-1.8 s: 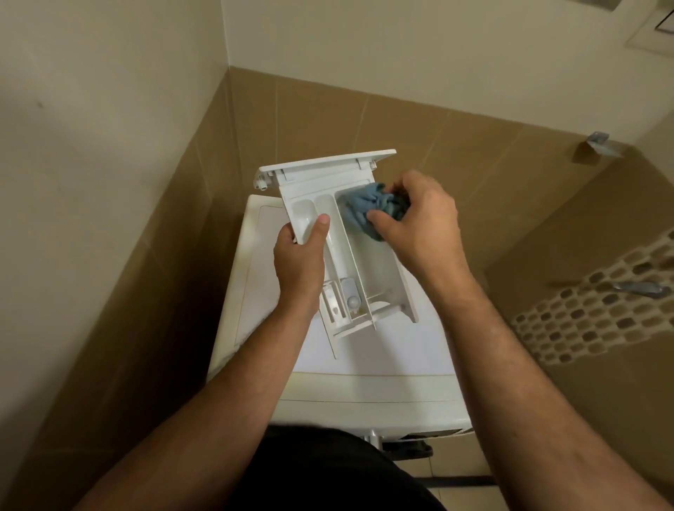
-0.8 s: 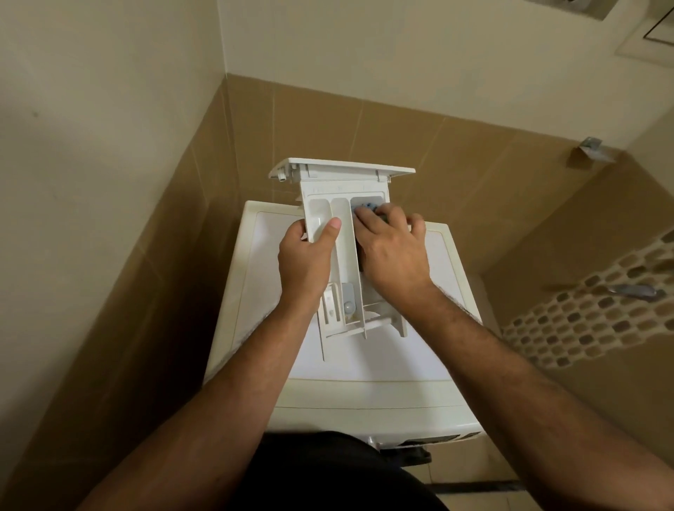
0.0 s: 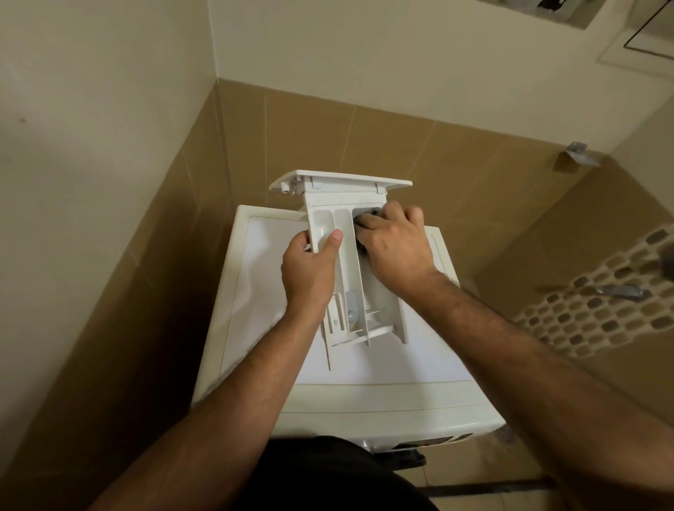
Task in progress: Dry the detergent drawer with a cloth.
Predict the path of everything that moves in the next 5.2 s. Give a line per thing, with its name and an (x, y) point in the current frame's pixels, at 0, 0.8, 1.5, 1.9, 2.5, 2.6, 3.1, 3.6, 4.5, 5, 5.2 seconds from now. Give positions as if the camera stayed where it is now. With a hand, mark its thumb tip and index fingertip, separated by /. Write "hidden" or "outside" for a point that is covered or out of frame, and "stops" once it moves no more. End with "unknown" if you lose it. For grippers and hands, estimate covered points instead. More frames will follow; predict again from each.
white detergent drawer: (350, 258) (349, 264) (337, 264) (335, 261) (340, 257) (335, 249) (346, 237) (365, 228) (362, 212) (342, 206) (355, 215)
blue cloth: (365, 218) (365, 241) (352, 253) (351, 283) (367, 305) (377, 325) (396, 313) (406, 308) (470, 273) (430, 262) (370, 290)
left hand: (336, 229)/(330, 232) (334, 236)/(329, 238) (328, 237)/(318, 236) (321, 234)/(312, 233) (326, 237)/(316, 234) (318, 232)/(307, 228) (330, 224)/(312, 220) (349, 218)/(337, 215) (350, 205)/(318, 202) (329, 200)/(304, 190) (341, 207)/(325, 193)
right hand: (371, 241)/(362, 238) (378, 247)/(365, 238) (353, 272)/(348, 270) (360, 298)/(352, 303) (376, 309)/(372, 309) (387, 317)/(387, 315) (400, 305)/(392, 291) (398, 283)/(391, 284) (458, 284)/(478, 261) (422, 277)/(438, 249) (361, 309)/(357, 278)

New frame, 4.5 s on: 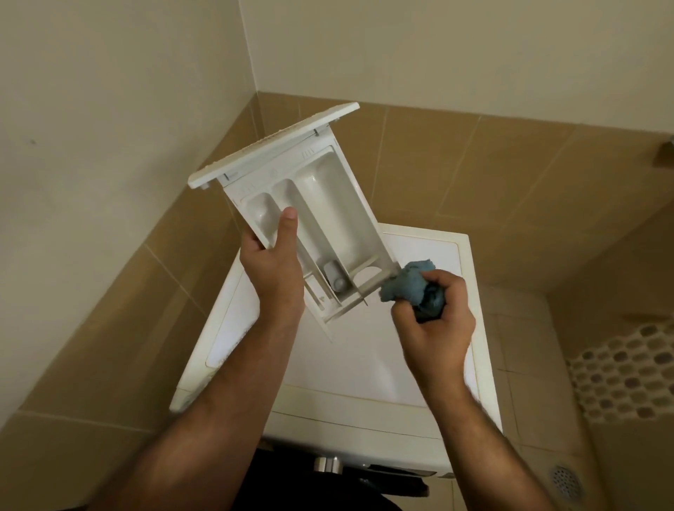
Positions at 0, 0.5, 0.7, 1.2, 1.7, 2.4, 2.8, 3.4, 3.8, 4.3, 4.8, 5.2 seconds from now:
white detergent drawer: (307, 217) (283, 210) (286, 220) (301, 243) (322, 255) (312, 256) (306, 253) (283, 235) (280, 242) (305, 248) (324, 264) (322, 262)
blue cloth: (414, 289) (359, 272) (317, 298) (321, 321) (298, 232) (296, 256) (286, 305) (286, 318) (293, 327) (286, 321) (275, 236) (274, 252)
left hand: (285, 209)/(265, 206) (266, 204)/(247, 194) (273, 212)/(255, 198) (280, 216)/(280, 212) (274, 216)/(303, 231) (270, 219)/(293, 234) (268, 221)/(282, 237) (238, 204)/(252, 211) (239, 210)/(250, 219) (251, 218)/(268, 217) (283, 240)/(309, 235) (282, 241)/(302, 243)
right hand: (402, 300)/(422, 276) (353, 289)/(365, 259) (305, 316)/(306, 284) (321, 331)/(317, 312) (303, 259)/(297, 214) (281, 286)/(290, 250) (279, 324)/(294, 305) (289, 344)/(284, 310) (297, 339)/(296, 317) (283, 343)/(277, 314) (287, 257)/(279, 215) (281, 280)/(267, 248)

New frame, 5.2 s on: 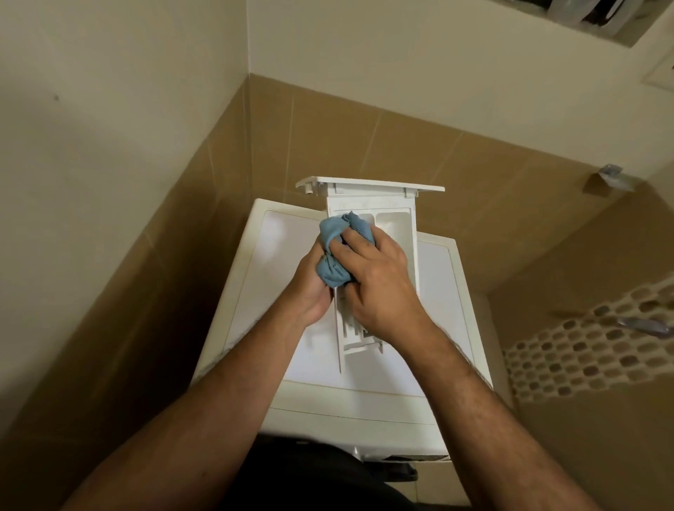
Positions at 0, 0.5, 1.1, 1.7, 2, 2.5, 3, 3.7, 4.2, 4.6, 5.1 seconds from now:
white detergent drawer: (372, 260) (355, 258) (353, 254) (368, 251) (374, 249) (365, 255) (353, 237) (319, 213) (337, 229) (359, 255) (402, 290)
blue cloth: (339, 249) (335, 309) (365, 285) (333, 258) (330, 260) (322, 303) (326, 313) (354, 346) (369, 332) (457, 299) (401, 225)
left hand: (329, 237)/(352, 240) (309, 213)/(353, 221) (308, 212)/(350, 224) (331, 217)/(366, 230) (326, 213)/(367, 234) (317, 208)/(343, 222) (304, 194)/(332, 206) (268, 192)/(283, 198) (281, 204)/(289, 217) (317, 213)/(336, 227) (392, 236)/(404, 244)
right hand: (350, 277)/(328, 243) (341, 332)/(326, 309) (376, 298)/(359, 270) (332, 281)/(332, 235) (320, 291)/(334, 234) (318, 325)/(329, 276) (327, 355)/(325, 298) (363, 364)/(355, 327) (373, 342)/(359, 317) (457, 307)/(460, 289) (398, 239)/(402, 215)

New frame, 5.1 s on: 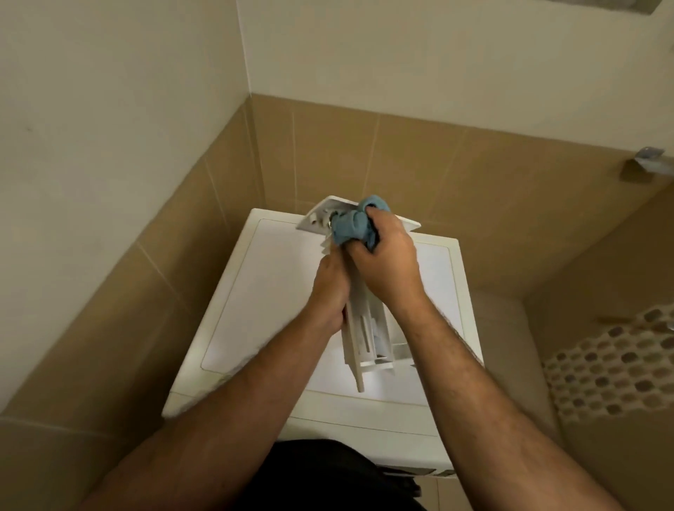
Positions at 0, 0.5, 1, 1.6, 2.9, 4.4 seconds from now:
white detergent drawer: (364, 290) (365, 293) (377, 286) (356, 273) (318, 258) (309, 257)
blue cloth: (356, 223) (365, 247) (407, 259) (407, 251) (343, 247) (335, 272)
left hand: (349, 235)/(367, 243) (343, 249)/(345, 250) (356, 245)/(380, 249) (344, 249)/(350, 260) (312, 239)/(300, 239) (299, 243)/(290, 241)
right hand: (351, 238)/(358, 213) (360, 262)/(356, 246) (381, 270)/(386, 253) (384, 259)/(379, 243) (345, 244)/(341, 226) (335, 253)/(336, 263)

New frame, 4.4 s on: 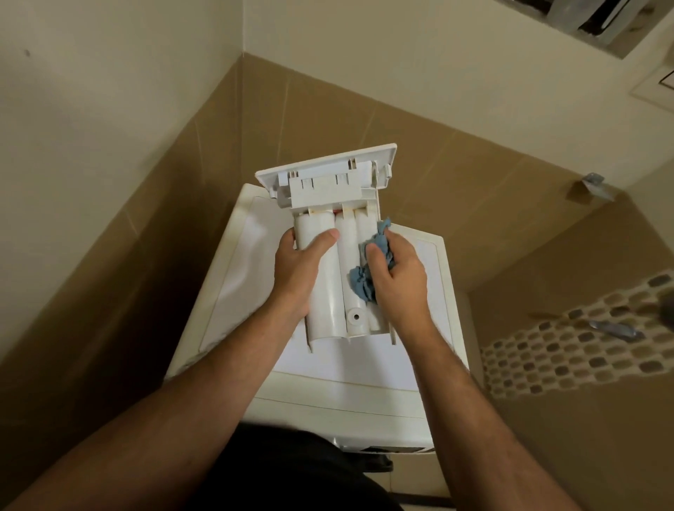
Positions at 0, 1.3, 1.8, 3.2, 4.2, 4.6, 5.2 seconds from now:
white detergent drawer: (339, 245) (343, 226) (345, 227) (350, 222) (358, 225) (352, 222) (361, 225)
blue cloth: (371, 263) (381, 287) (383, 277) (380, 253) (369, 227) (365, 273) (366, 272)
left hand: (334, 230)/(317, 226) (345, 212)/(319, 209) (348, 210)/(321, 210) (309, 188)/(328, 204) (326, 200)/(351, 209) (318, 196)/(337, 206) (332, 200)/(354, 210)
right hand: (373, 245)/(372, 255) (384, 273)/(381, 281) (385, 265)/(387, 257) (366, 270)/(362, 245) (355, 233)/(370, 202) (355, 297)/(367, 255) (354, 289)/(364, 242)

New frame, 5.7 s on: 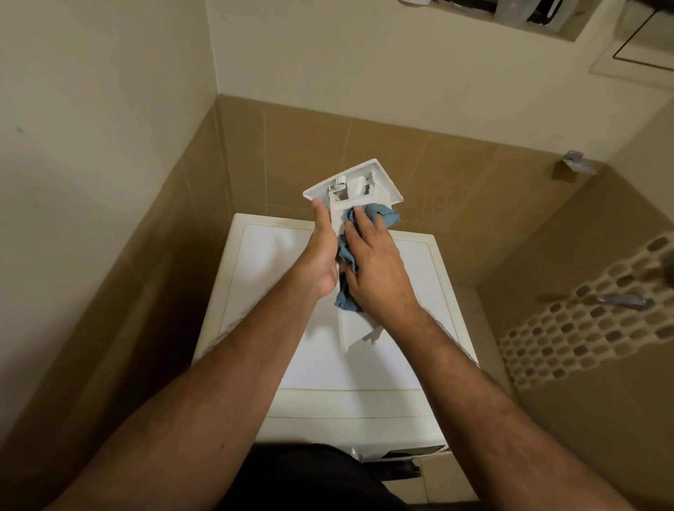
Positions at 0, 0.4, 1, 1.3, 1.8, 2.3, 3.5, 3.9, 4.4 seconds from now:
white detergent drawer: (355, 249) (347, 244) (354, 258) (338, 248) (335, 254) (348, 275) (349, 283) (351, 281) (350, 275)
blue cloth: (357, 244) (342, 277) (340, 243) (340, 268) (357, 320) (333, 224) (365, 211) (376, 215) (393, 219)
left hand: (315, 199)/(361, 211) (305, 197)/(360, 223) (308, 200)/(358, 225) (328, 219)/(349, 238) (298, 206)/(330, 225) (309, 211)/(349, 231) (327, 240)/(336, 251) (321, 240)/(334, 257) (314, 237)/(331, 250)
right hand: (348, 258)/(349, 222) (337, 307)/(327, 263) (329, 260)/(325, 225) (334, 317)/(327, 268) (368, 317)/(355, 294) (326, 255)/(323, 248) (383, 214)/(365, 196) (390, 213)/(377, 199) (409, 218)/(401, 203)

